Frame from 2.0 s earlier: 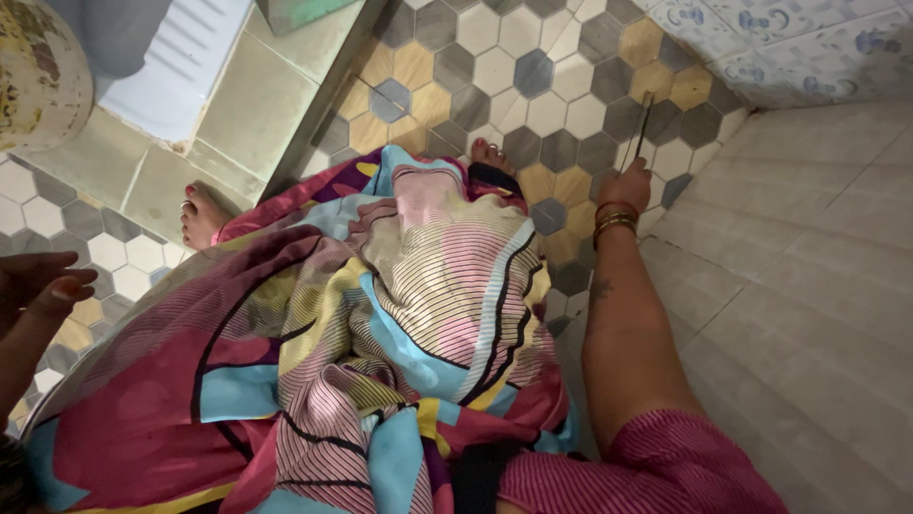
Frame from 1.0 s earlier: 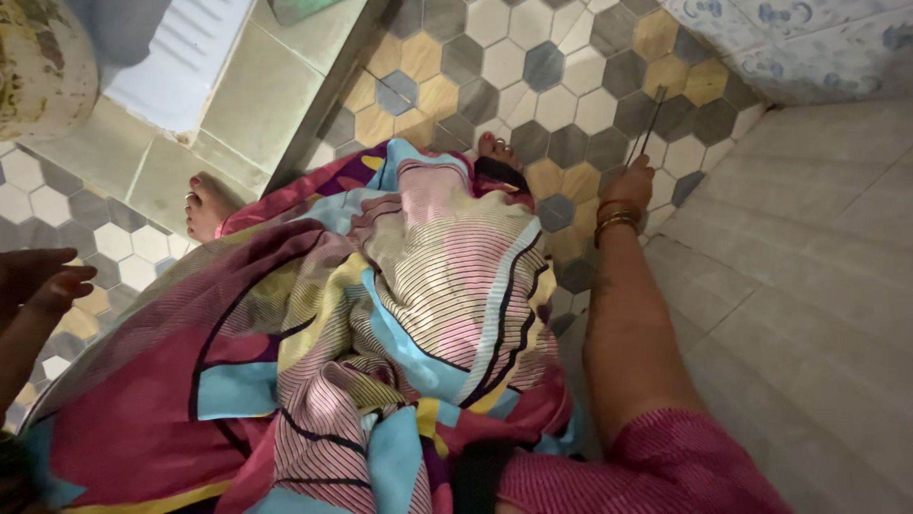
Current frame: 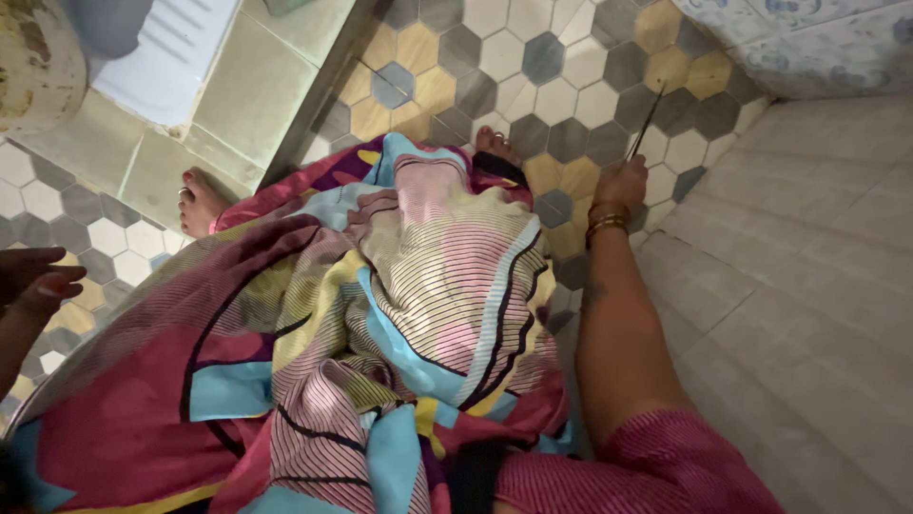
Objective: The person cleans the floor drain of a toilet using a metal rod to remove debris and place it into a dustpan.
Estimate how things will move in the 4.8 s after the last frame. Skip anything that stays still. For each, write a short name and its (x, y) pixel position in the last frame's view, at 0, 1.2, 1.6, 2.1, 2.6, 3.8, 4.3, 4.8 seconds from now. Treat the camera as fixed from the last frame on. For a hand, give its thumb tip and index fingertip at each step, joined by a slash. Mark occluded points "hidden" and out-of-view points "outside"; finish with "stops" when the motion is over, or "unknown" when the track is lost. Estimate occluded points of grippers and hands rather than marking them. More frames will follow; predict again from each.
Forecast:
dark metal tongs: (639, 143) (629, 138) (629, 138) (639, 133) (634, 141) (598, 128) (572, 70) outside
left hand: (66, 279)/(60, 265) (65, 289)/(59, 277) (63, 294)/(58, 281) (69, 302)/(65, 289) (68, 307)/(63, 293) (71, 319)/(69, 305) (61, 338)/(61, 320) (78, 362)/(52, 315)
right hand: (620, 167)/(629, 165) (608, 171)/(629, 156) (613, 172)/(625, 159) (626, 157)/(631, 159) (612, 161)/(623, 160) (595, 131)/(605, 121) (561, 84)/(568, 83) outside

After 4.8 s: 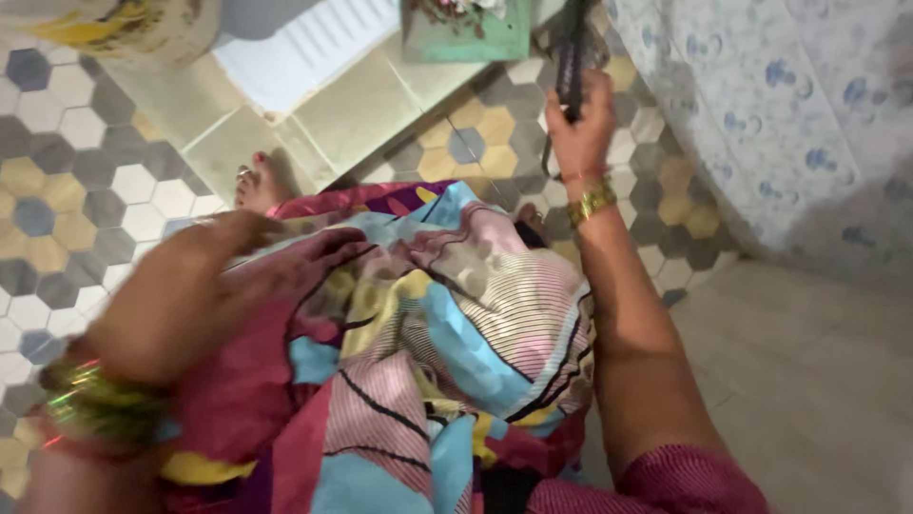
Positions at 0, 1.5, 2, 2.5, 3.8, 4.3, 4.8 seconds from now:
dark metal tongs: (571, 79) (349, 13) outside outside (343, 27) (345, 12) (342, 14)
left hand: (286, 268)/(272, 230) (302, 92)/(317, 84) (351, 112)/(330, 85) (301, 81)/(326, 84) (322, 84)/(345, 114) (319, 73)/(333, 119) (333, 91)/(337, 117)
right hand: (546, 100)/(568, 85) (372, 55)/(351, 41) (356, 38)/(339, 13) (309, 42)/(294, 25) outside/(360, 37) outside/(378, 36) outside/(369, 15)

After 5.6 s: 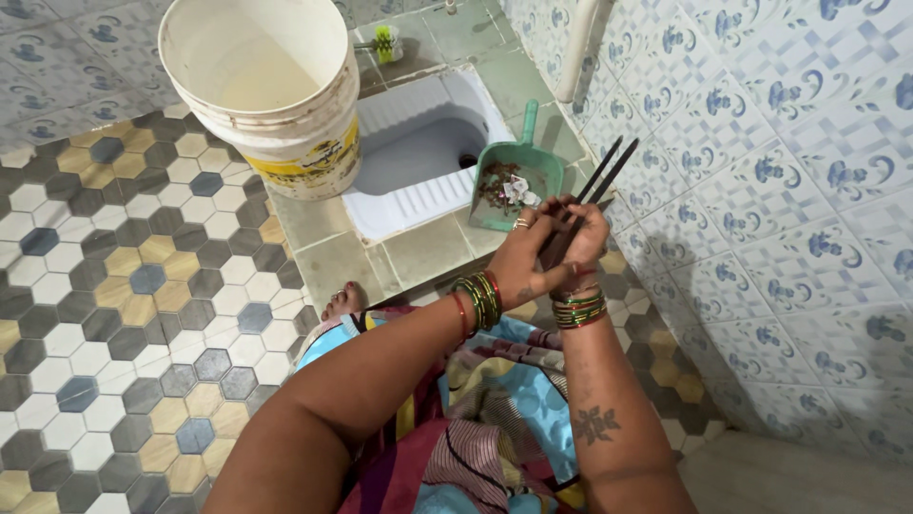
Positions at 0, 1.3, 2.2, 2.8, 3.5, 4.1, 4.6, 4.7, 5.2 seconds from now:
dark metal tongs: (578, 217) (580, 201) (573, 188) (571, 187) (556, 181) stops
left hand: (571, 272)/(565, 223) (558, 326)/(552, 267) (550, 280)/(544, 240) (532, 265)/(537, 231) (523, 229)/(527, 225) (546, 232)/(539, 227) stops
right hand: (576, 206)/(564, 202) (579, 189)/(555, 202) (559, 189)/(541, 197) (548, 191)/(540, 199) (573, 181)/(548, 189) (551, 186)/(541, 186) (556, 183)/(534, 185) (557, 182)/(535, 184) (568, 179)/(539, 179)

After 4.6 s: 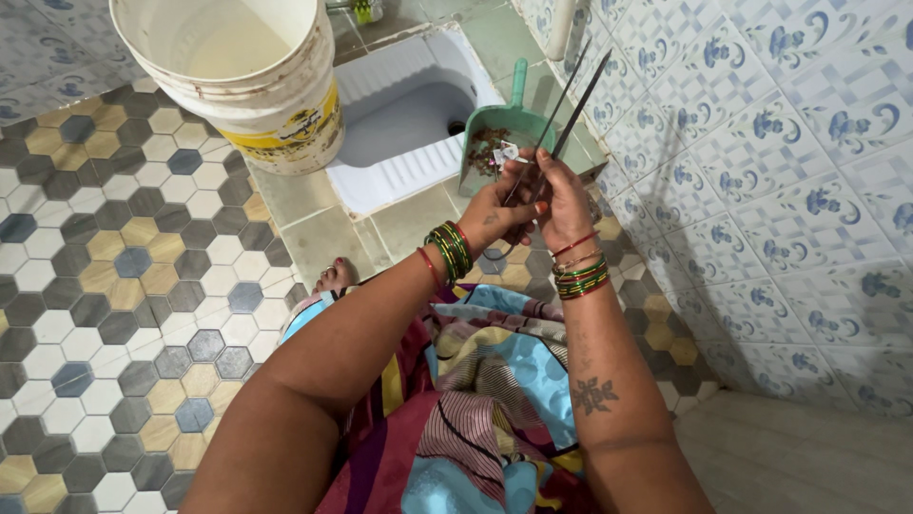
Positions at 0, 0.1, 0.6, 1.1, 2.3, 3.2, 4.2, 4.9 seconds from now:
dark metal tongs: (546, 153) (546, 154) (547, 153) (552, 154) (541, 157) (559, 169) (576, 182) (571, 184)
left hand: (542, 206)/(536, 205) (542, 207)/(536, 202) (544, 203)/(531, 204) (547, 213)/(537, 210) (515, 167)/(535, 198) (540, 227)/(528, 208) (542, 211)/(535, 259) (518, 205)/(531, 251)
right hand: (548, 153)/(526, 155) (549, 152)/(526, 154) (561, 148)/(531, 149) (581, 144)/(539, 140) (572, 148)/(534, 144) (546, 159)/(543, 162) (579, 155)/(570, 177) (566, 158)/(557, 187)

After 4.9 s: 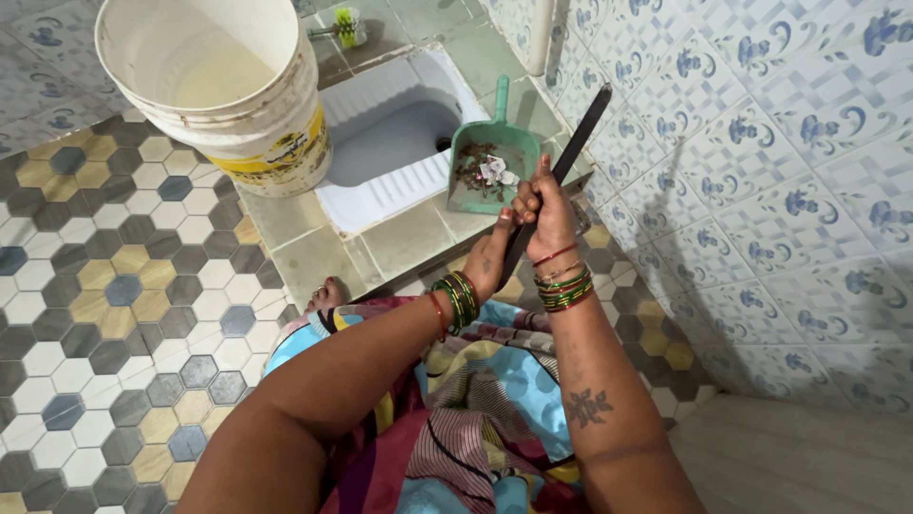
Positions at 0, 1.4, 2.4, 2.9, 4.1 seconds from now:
dark metal tongs: (553, 186) (552, 160) (562, 168) (561, 167) (543, 171)
left hand: (503, 209)/(519, 253) (523, 223)/(515, 190) (535, 230)/(519, 224) (536, 233)/(520, 225) (504, 242)/(504, 213)
right hand: (547, 161)/(540, 190) (523, 173)/(521, 173) (545, 195)/(525, 166) (539, 188)/(524, 180) (512, 186)/(503, 190)

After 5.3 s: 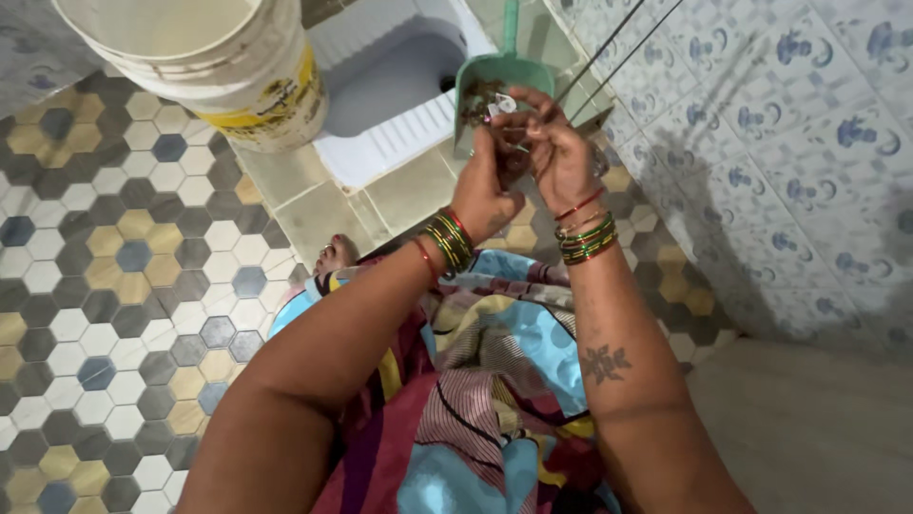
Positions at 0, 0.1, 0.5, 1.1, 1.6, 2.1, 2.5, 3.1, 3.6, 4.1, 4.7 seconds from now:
dark metal tongs: (565, 107) (558, 105) (532, 107) (537, 105) (532, 106) (544, 82) (518, 88) (512, 86) (515, 92) (519, 80) (528, 84)
left hand: (517, 189)/(502, 138) (512, 186)/(499, 139) (516, 177)/(498, 131) (506, 127)/(507, 137) (516, 132)/(501, 148) (513, 133)/(503, 148) (504, 132)/(500, 126) (502, 131)/(502, 131) (510, 148)/(497, 134) (511, 157)/(496, 132) (510, 161)/(496, 127)
right hand: (537, 127)/(517, 91) (533, 128)/(513, 92) (526, 126)/(519, 98) (527, 133)/(514, 107) (525, 134)/(510, 111) (525, 136)/(515, 120) (522, 136)/(510, 136) (516, 122)/(500, 134) (510, 122)/(509, 135) (508, 117)/(508, 133) (513, 114)/(504, 133)

